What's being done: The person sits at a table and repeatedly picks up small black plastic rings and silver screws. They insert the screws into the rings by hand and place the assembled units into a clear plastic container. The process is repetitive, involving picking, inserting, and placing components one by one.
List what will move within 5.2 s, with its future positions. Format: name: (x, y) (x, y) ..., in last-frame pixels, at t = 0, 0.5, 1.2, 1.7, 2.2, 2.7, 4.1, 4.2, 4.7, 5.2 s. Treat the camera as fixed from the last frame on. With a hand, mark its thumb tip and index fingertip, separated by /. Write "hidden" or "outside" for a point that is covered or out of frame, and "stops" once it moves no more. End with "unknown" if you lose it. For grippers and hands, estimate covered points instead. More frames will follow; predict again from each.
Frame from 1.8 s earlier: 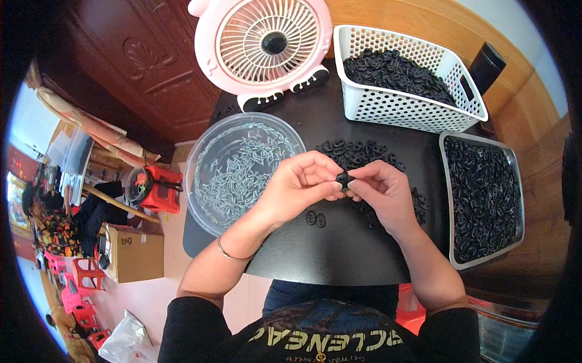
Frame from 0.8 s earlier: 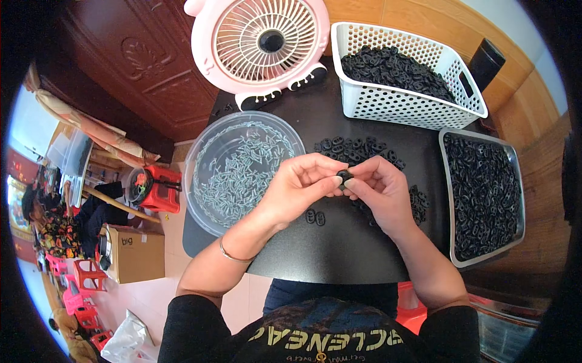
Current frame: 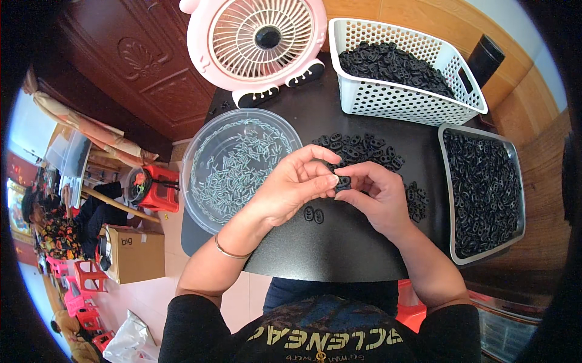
black plastic ring assembly: (343, 182) (343, 183) (344, 182) (343, 168) (346, 169) (345, 167) (348, 171) (348, 172) (346, 177) (350, 184)
right hand: (339, 197)/(339, 172) (336, 198)/(337, 171) (337, 196)/(339, 172) (346, 179)/(344, 155) (348, 179)/(343, 161) (348, 178)/(343, 154) (349, 180)/(346, 157) (349, 182)/(346, 159) (343, 192)/(342, 167) (342, 194)/(343, 174)

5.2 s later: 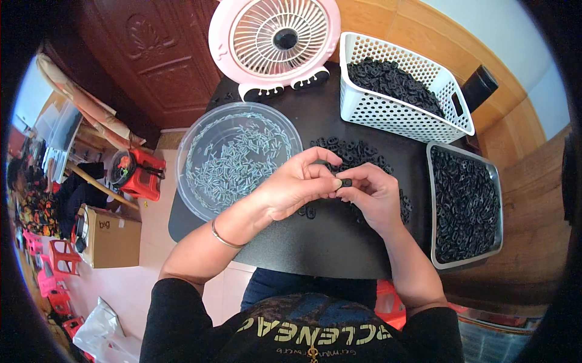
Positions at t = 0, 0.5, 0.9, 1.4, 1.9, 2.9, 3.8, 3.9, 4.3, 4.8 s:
black plastic ring assembly: (345, 182) (344, 177) (371, 153) (459, 35) hidden hidden hidden hidden hidden hidden
left hand: (336, 182)/(338, 162) (335, 174)/(337, 158) (327, 154)/(326, 144) outside unknown
right hand: (337, 192)/(339, 173) (335, 190)/(334, 168) (365, 165)/(366, 146) (449, 35)/(455, 27) (484, 54)/(503, 34) (359, 171)/(360, 159) (350, 176)/(350, 169) stops

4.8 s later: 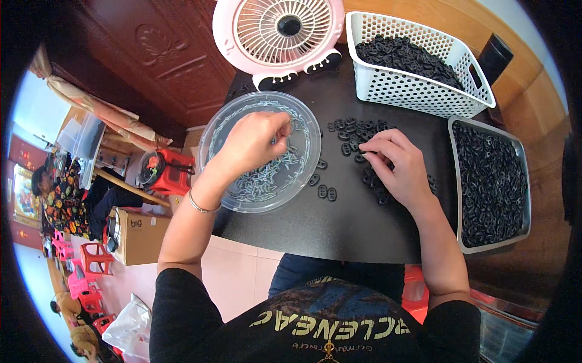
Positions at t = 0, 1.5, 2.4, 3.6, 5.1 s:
black plastic ring: hidden hidden hidden (361, 170) (356, 156)
small silver screws: hidden hidden (315, 114) (331, 130) (349, 150)
left hand: (281, 139)/(283, 133) (279, 148)/(285, 143) (313, 118)/(309, 112) (326, 132)/(331, 124) (344, 152)/(346, 142)
right hand: (370, 156)/(368, 149) (370, 158)/(368, 150) (352, 178)/(349, 170) (368, 175)/(369, 166) (364, 161)/(361, 147)

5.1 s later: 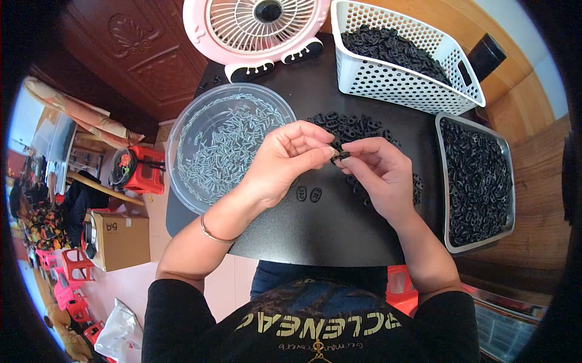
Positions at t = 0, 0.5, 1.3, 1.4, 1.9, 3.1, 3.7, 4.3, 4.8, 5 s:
black plastic ring: (341, 156) (342, 154) (343, 151) (343, 152) (342, 154) (341, 156) (369, 131) (351, 141) (345, 152) (344, 153)
left hand: (328, 152)/(330, 140) (330, 153)/(330, 141) (329, 148)/(332, 142) (332, 150)/(333, 150) (332, 157)/(333, 154) (329, 160)/(329, 160) (331, 176)/(343, 160) (329, 155)/(337, 139) (329, 151)/(331, 135) (329, 153)/(331, 137)
right hand: (349, 161)/(346, 146) (348, 160)/(349, 147) (352, 155)/(351, 145) (351, 157)/(350, 146) (347, 160)/(345, 151) (346, 161)/(343, 152) (371, 136)/(368, 123) (358, 150)/(356, 137) (352, 156)/(351, 145) (352, 156)/(350, 146)

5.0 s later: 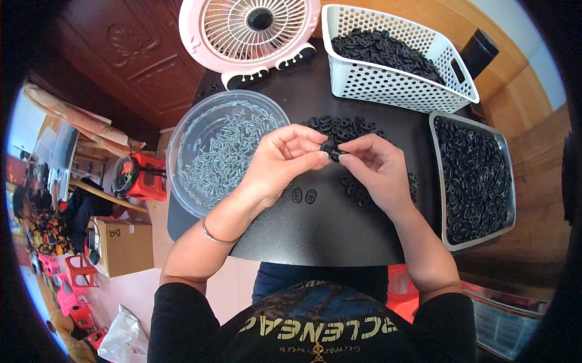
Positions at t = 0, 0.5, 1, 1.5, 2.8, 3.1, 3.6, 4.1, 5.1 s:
black plastic ring: (336, 154) (334, 154) (336, 156) (335, 157) (337, 165) (335, 163) (413, 56) hidden hidden
black plastic ring: (327, 147) (331, 150) (334, 153) (333, 155) (336, 165) (335, 163) (413, 56) hidden hidden
left hand: (322, 155)/(324, 140) (326, 161)/(327, 143) (328, 164)/(330, 148) (328, 165)/(330, 150) (325, 162)/(325, 142) (324, 160)/(323, 140) outside unknown
right hand: (344, 158)/(343, 147) (343, 161)/(345, 149) (343, 163)/(347, 153) (343, 163)/(347, 156) (331, 177)/(333, 155) (331, 174)/(332, 155) (396, 65)/(407, 44) (386, 90)/(399, 58) (363, 147)/(363, 131)

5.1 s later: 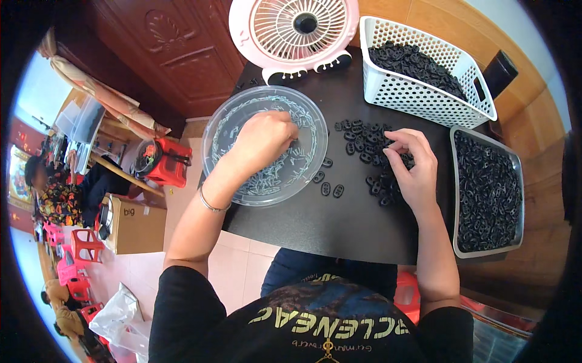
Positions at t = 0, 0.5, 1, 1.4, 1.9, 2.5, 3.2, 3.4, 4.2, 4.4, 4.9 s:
small silver screws: hidden hidden (290, 132) (293, 128) (288, 123) (325, 119) (350, 142) (346, 138) (350, 147) (355, 155) (359, 154)
black plastic ring: hidden hidden hidden hidden hidden hidden (371, 180) (380, 181) (360, 162) stops
left hand: (287, 138)/(290, 136) (288, 139)/(289, 134) (284, 133)/(287, 130) (290, 127)/(281, 132) (288, 124)/(283, 129) (323, 118)/(317, 141) (343, 140)/(341, 139) (343, 139)/(346, 135) (345, 148)/(348, 145) (348, 154)/(351, 150) (350, 155)/(354, 141)

